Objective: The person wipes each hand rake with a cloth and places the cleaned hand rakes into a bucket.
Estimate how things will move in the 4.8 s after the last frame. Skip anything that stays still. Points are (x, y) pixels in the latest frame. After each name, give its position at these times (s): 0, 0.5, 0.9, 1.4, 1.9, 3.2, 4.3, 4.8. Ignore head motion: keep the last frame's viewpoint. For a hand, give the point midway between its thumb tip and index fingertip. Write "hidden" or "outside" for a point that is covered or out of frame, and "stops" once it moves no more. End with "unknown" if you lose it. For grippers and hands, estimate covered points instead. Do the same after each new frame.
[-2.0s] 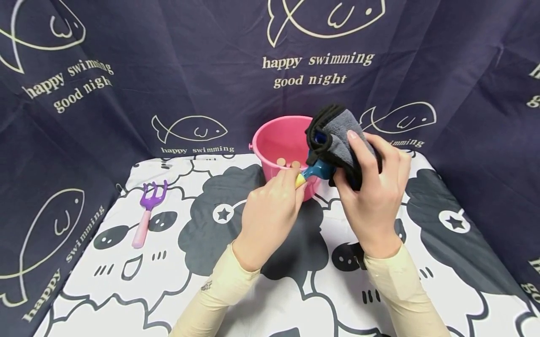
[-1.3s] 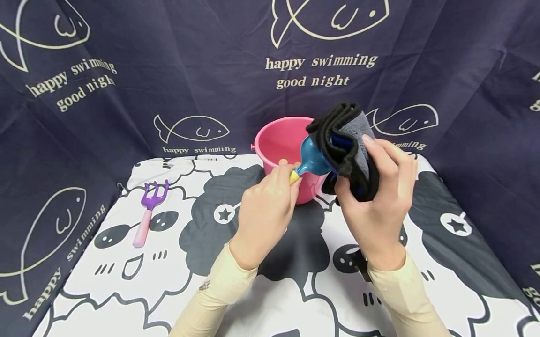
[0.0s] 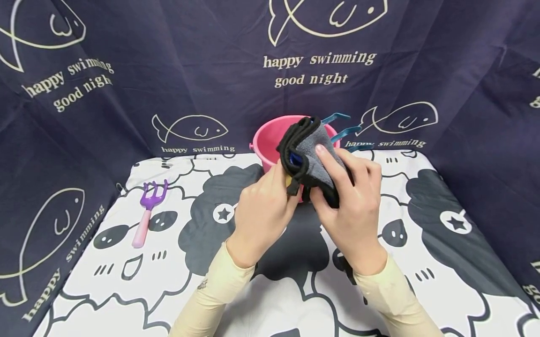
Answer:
blue hand rake with yellow handle: (312, 163) (312, 164) (311, 164) (309, 167) (310, 167) (304, 165) (306, 150) (310, 147)
gray and blue cloth with black trim: (314, 157) (319, 155) (322, 155) (329, 151) (340, 148) (349, 148) (308, 176) (298, 176)
right hand: (325, 166) (332, 162) (336, 161) (346, 158) (357, 151) (364, 156) (327, 185) (315, 185)

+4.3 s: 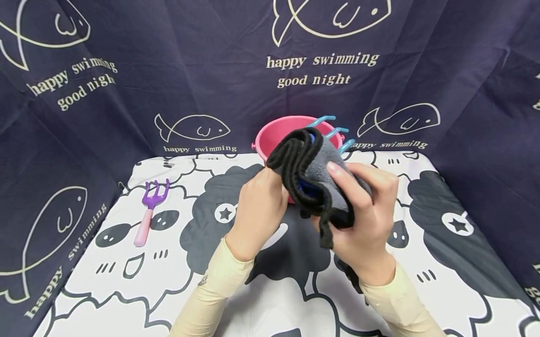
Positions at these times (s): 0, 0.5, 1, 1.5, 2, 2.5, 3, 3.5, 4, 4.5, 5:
blue hand rake with yellow handle: (309, 150) (313, 147) (318, 148) (319, 150) (318, 152) (313, 160) (311, 165) (309, 166) (307, 168) (311, 167) (312, 169)
gray and blue cloth with black trim: (312, 175) (302, 175) (306, 174) (309, 172) (311, 170) (315, 166) (319, 164) (327, 161) (343, 152) (364, 146) (378, 143)
left hand: (292, 170) (292, 177) (294, 182) (294, 183) (295, 181) (301, 177) (297, 176) stops
right hand: (331, 184) (318, 185) (318, 179) (320, 177) (327, 176) (334, 172) (340, 170) (346, 165) (365, 159) (383, 154) (395, 149)

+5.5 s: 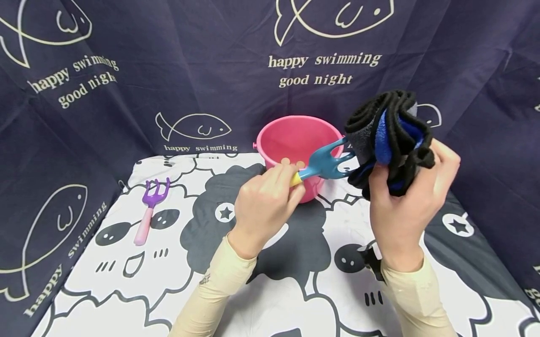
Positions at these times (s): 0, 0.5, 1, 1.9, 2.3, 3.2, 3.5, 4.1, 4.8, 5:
blue hand rake with yellow handle: (314, 168) (314, 169) (314, 169) (309, 166) (306, 165) (309, 155) (310, 156) (313, 158) stops
gray and blue cloth with black trim: (388, 141) (391, 140) (395, 139) (419, 136) (373, 156) (305, 170) (307, 170) (312, 170) (316, 166) (318, 166)
left hand: (298, 173) (299, 172) (300, 172) (295, 173) (293, 172) (287, 181) (290, 180) (297, 180) stops
right hand: (406, 147) (408, 144) (407, 145) (431, 140) (390, 160) (306, 181) (309, 178) (318, 175) (325, 170) (325, 170)

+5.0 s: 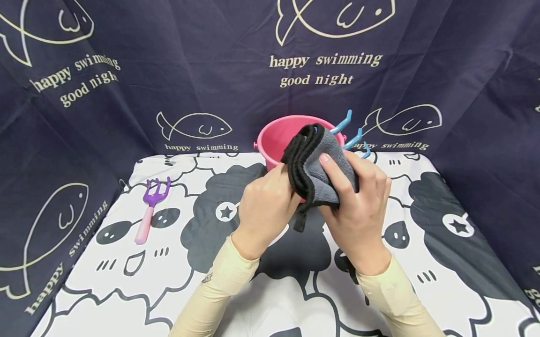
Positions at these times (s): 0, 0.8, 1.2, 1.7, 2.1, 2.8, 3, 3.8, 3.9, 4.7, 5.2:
blue hand rake with yellow handle: (316, 159) (309, 168) (311, 167) (313, 168) (314, 169) (313, 169) (310, 168) (288, 149) (285, 142) (297, 152) (291, 152)
gray and blue cloth with black trim: (319, 166) (339, 158) (342, 153) (347, 151) (368, 147) (382, 144) (384, 143) (376, 145) (369, 147) stops
left hand: (301, 178) (297, 172) (300, 173) (302, 173) (303, 172) (296, 175) (294, 176) (281, 163) (278, 157) (292, 144) (297, 155)
right hand: (326, 169) (346, 159) (356, 155) (358, 155) (372, 151) (387, 144) (388, 142) (379, 145) (374, 148) stops

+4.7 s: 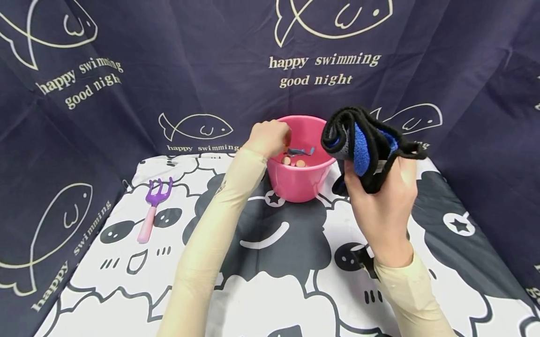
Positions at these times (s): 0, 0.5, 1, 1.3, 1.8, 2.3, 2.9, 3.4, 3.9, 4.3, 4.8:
blue hand rake with yellow handle: (295, 152) (290, 152) (284, 151) stops
purple hand rake with pink handle: (153, 210) (153, 210) (153, 210) (153, 210) (153, 210) (153, 210) (146, 209) (146, 205) (166, 184) (193, 165) (260, 163)
gray and blue cloth with black trim: (363, 147) (363, 147) (360, 148) (359, 151) (362, 151) (353, 153) (350, 156) (352, 155) (352, 156) (347, 158) (333, 160)
left hand: (291, 144) (297, 155) (297, 149) (288, 138) (252, 161) (177, 201) (153, 213) (153, 206) (175, 182) (209, 164) (263, 169)
right hand: (368, 149) (368, 149) (365, 150) (365, 151) (367, 152) (357, 155) (355, 157) (357, 156) (356, 157) (352, 159) (336, 163)

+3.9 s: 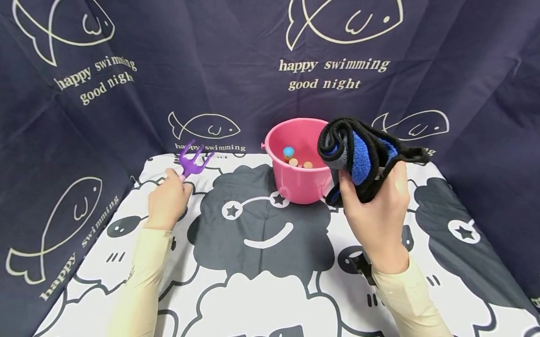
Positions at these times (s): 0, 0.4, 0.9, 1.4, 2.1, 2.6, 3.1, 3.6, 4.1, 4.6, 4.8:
purple hand rake with pink handle: (183, 177) (219, 154) (279, 157) (308, 157) (313, 156) (318, 159) (321, 165) (314, 172) (314, 173) (313, 172) (310, 170)
gray and blue cloth with black trim: (360, 157) (356, 159) (341, 161) (316, 170) (313, 169) (319, 167) (338, 164) (356, 158) (354, 158) (362, 156) (368, 156)
left hand: (183, 180) (218, 162) (272, 168) (297, 178) (300, 184) (307, 186) (312, 179) (309, 184) (311, 186) (313, 179) (308, 172)
right hand: (364, 159) (361, 161) (345, 164) (331, 172) (324, 171) (330, 167) (349, 162) (371, 159) (369, 156) (375, 153) (385, 160)

